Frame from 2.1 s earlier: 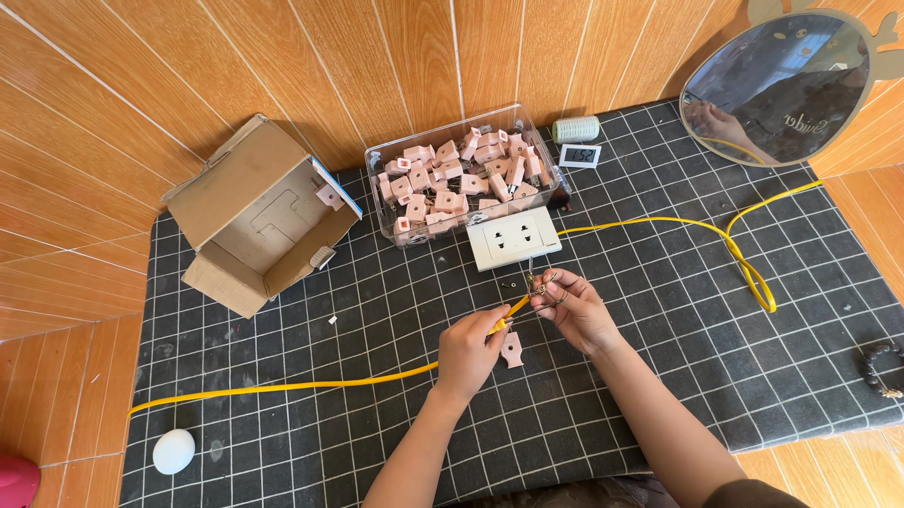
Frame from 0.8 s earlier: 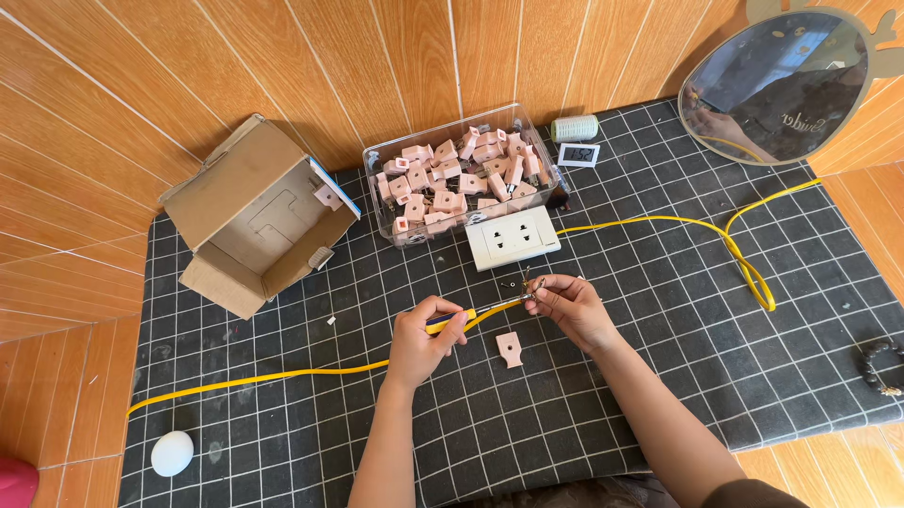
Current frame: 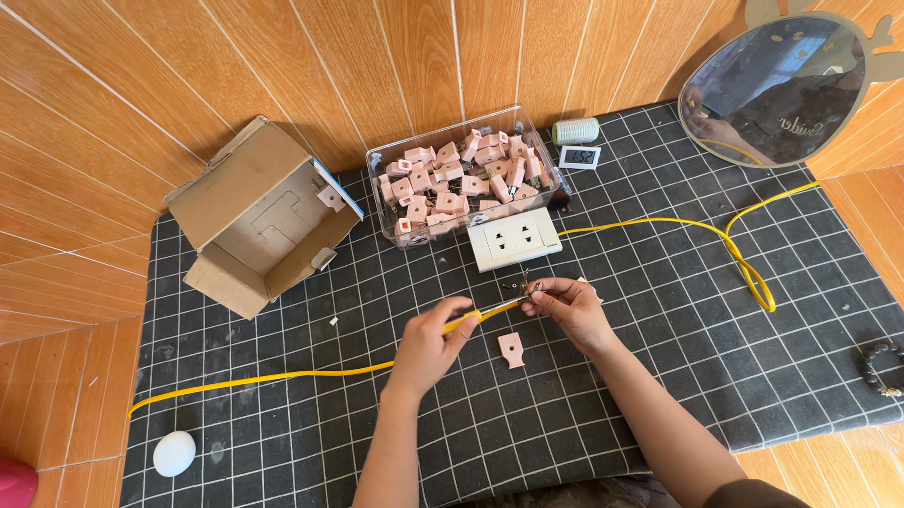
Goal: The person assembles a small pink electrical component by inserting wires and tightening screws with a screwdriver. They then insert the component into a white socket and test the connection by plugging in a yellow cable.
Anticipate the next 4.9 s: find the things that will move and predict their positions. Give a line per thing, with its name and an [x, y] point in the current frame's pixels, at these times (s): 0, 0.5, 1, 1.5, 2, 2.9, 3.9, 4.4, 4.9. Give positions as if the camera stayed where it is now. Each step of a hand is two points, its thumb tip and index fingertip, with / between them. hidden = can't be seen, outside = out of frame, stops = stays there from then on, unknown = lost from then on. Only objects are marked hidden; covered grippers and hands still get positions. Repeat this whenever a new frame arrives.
yellow and black screwdriver: [469, 317] [465, 318] [463, 318] [467, 319] [464, 319] [468, 319] [399, 297] [405, 292] [405, 292]
left hand: [474, 318]/[474, 304] [469, 318]/[471, 312] [465, 316]/[465, 311] [472, 320]/[476, 309] [470, 322]/[484, 317] [469, 315]/[471, 311] [398, 301]/[397, 286] [434, 302]/[436, 291] [491, 324]/[495, 321]

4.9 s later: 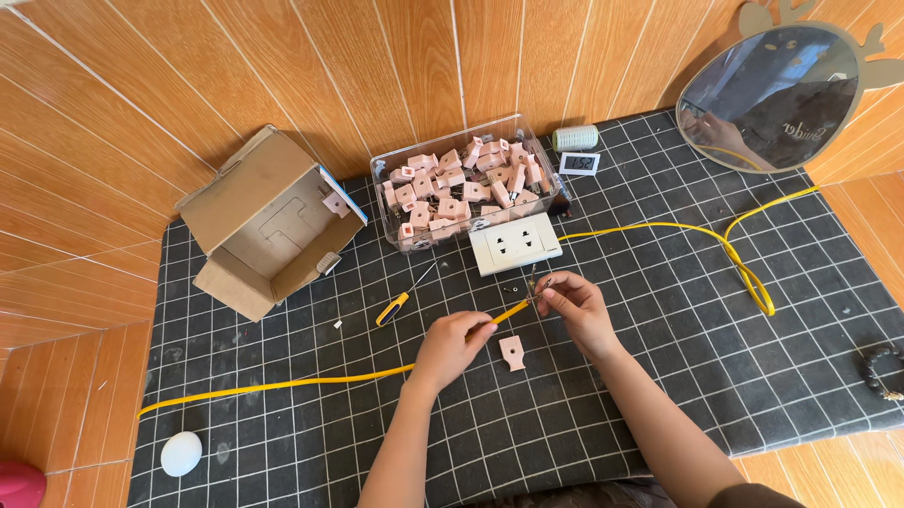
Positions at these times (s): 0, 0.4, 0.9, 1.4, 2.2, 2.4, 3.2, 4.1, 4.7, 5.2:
yellow cable with metal prongs: [349, 378] [359, 390] [358, 397] [368, 400] [368, 394] [368, 395] [369, 402] [359, 407] stops
pink plug casing half: [585, 288] [585, 288] [582, 289] [552, 269] [548, 274] [548, 275] [548, 277] [525, 302] stops
left hand: [492, 326]/[495, 324] [503, 317]/[508, 320] [512, 319]/[519, 322] [514, 323]/[525, 303] [514, 331]/[526, 311] [514, 331]/[526, 312] [520, 326]/[521, 301] [522, 320]/[529, 320] [520, 316]/[532, 332] [520, 318]/[527, 327]
right hand: [544, 289]/[541, 284] [578, 263]/[574, 254] [575, 299]/[586, 281] [563, 277]/[539, 257] [547, 285]/[533, 271] [546, 285]/[534, 272] [554, 274]/[540, 264] [528, 297]/[509, 291] stops

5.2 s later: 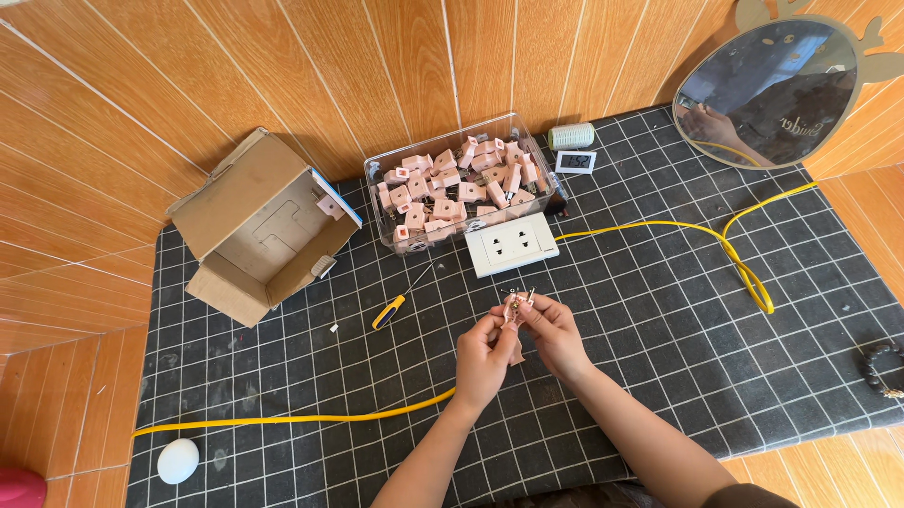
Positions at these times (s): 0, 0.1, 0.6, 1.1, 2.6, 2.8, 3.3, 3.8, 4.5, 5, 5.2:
left hand: [515, 323]/[522, 332] [515, 324]/[521, 330] [511, 319]/[522, 338] [512, 322]/[520, 330] [506, 325]/[510, 309] [502, 319]/[503, 290] [501, 316]/[506, 301] [501, 315]/[508, 301] [512, 328]/[498, 298] [512, 323]/[518, 323] [511, 322]/[519, 324]
right hand: [518, 301]/[502, 295] [523, 297]/[504, 294] [516, 302]/[504, 290] [510, 308]/[502, 293] [506, 333]/[493, 319] [503, 325]/[491, 311] [504, 319]/[490, 310] [505, 320]/[495, 309] [513, 306]/[502, 298] stops

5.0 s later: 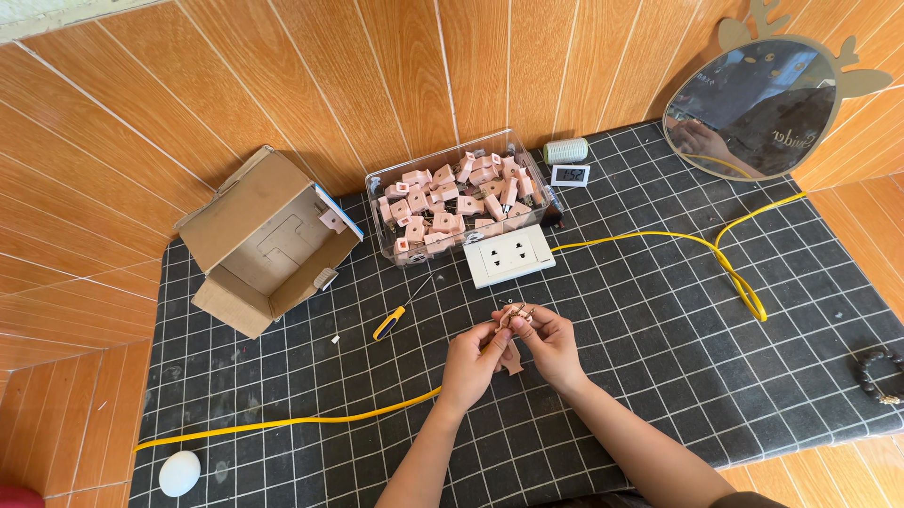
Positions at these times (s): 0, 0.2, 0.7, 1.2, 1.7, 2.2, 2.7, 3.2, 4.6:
yellow cable with metal prongs: [347, 419] [348, 418] [349, 417] [352, 416] [354, 384] [357, 384] [355, 399] [348, 419] [345, 430]
pink plug casing half: [511, 361] [511, 361] [511, 361] [511, 361] [514, 355] [517, 349] [521, 342] [514, 333] [510, 322]
pink plug casing half: [516, 317] [515, 317] [516, 315] [516, 314] [554, 287] [567, 277] [551, 287] [522, 316] [517, 324]
left hand: [511, 331]/[517, 332] [510, 330]/[518, 333] [509, 330]/[520, 339] [508, 326]/[520, 335] [531, 370]/[523, 347] [537, 378]/[532, 352] [535, 360]/[520, 332] [523, 348]/[524, 333] [508, 345]/[516, 337]
right hand: [511, 317]/[500, 306] [511, 316]/[501, 305] [512, 314]/[499, 303] [514, 310]/[497, 307] [557, 281]/[539, 279] [572, 270]/[553, 269] [549, 281]/[532, 279] [513, 315]/[501, 306] [510, 340]/[493, 317]

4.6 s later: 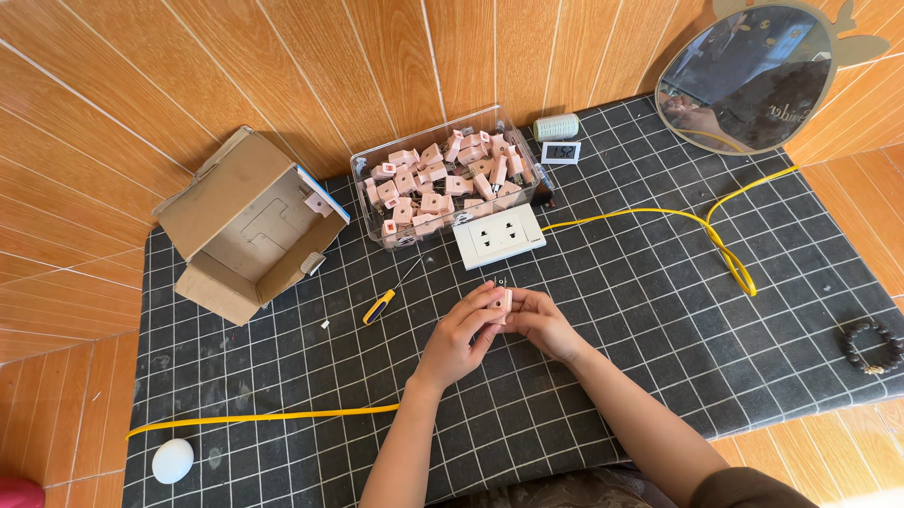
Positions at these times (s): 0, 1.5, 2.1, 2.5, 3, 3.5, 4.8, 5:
pink plug casing half: [501, 301] [483, 349] [485, 351] [505, 301] [503, 293] [498, 296] hidden hidden
pink plug casing half: [508, 302] [483, 342] [485, 343] hidden hidden hidden [482, 297] [485, 298]
left hand: [500, 323]/[507, 315] [446, 306]/[481, 306] [494, 293]/[490, 289] [471, 289]/[472, 291] [493, 303]/[497, 297] [495, 305]/[495, 301] [486, 301]/[480, 284] [491, 302]/[484, 285]
right hand: [502, 319]/[485, 296] [474, 357]/[463, 340] [475, 363]/[461, 344] [492, 315]/[490, 297] [488, 304]/[487, 289] [486, 310]/[484, 286] [516, 292]/[519, 271] [516, 292]/[516, 277]

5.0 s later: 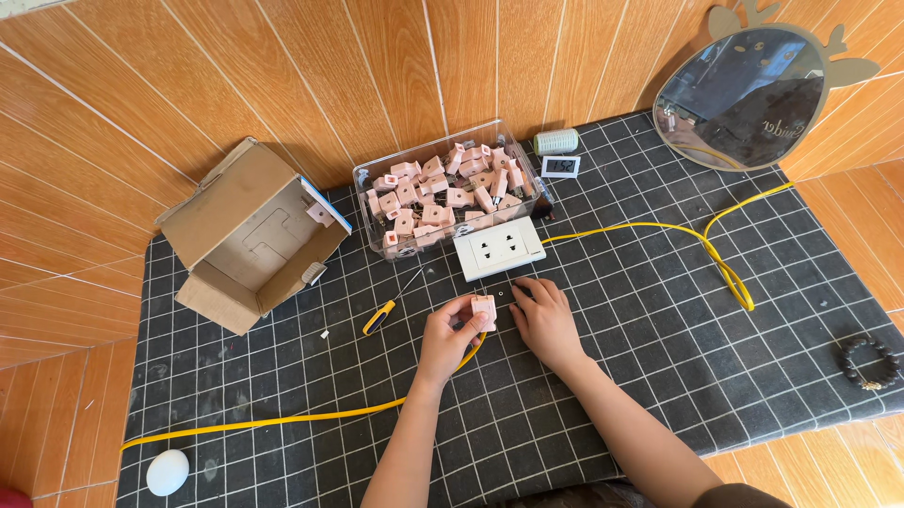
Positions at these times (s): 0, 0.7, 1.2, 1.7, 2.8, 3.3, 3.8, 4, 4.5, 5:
yellow and black screwdriver: [386, 309] [386, 309] [386, 309] [386, 309] [386, 309] [386, 309] [386, 309] [389, 280] [463, 265] [464, 256]
yellow cable with metal prongs: [328, 415] [326, 416] [325, 417] [325, 416] [327, 417] [329, 408] [336, 392] [339, 386] stops
pink plug casing half: [483, 312] [483, 310] [484, 311] [482, 310] [484, 310] [492, 306] [519, 282] [532, 268] [538, 261] [533, 268]
left hand: [489, 316]/[482, 299] [491, 315]/[485, 297] [490, 315]/[485, 297] [489, 314]/[484, 297] [486, 313]/[486, 296] [489, 310]/[490, 289] [402, 309]/[395, 285] [390, 296]/[393, 286] [479, 314]/[481, 300] [480, 310]/[483, 298]
right hand: [514, 306]/[514, 291] [498, 323]/[488, 308] [503, 308]/[502, 297] [511, 297]/[511, 298] [492, 324]/[486, 308] [491, 319]/[489, 308] [517, 289]/[511, 281] [528, 275]/[524, 270] [535, 272]/[534, 270] [531, 279]/[532, 271]

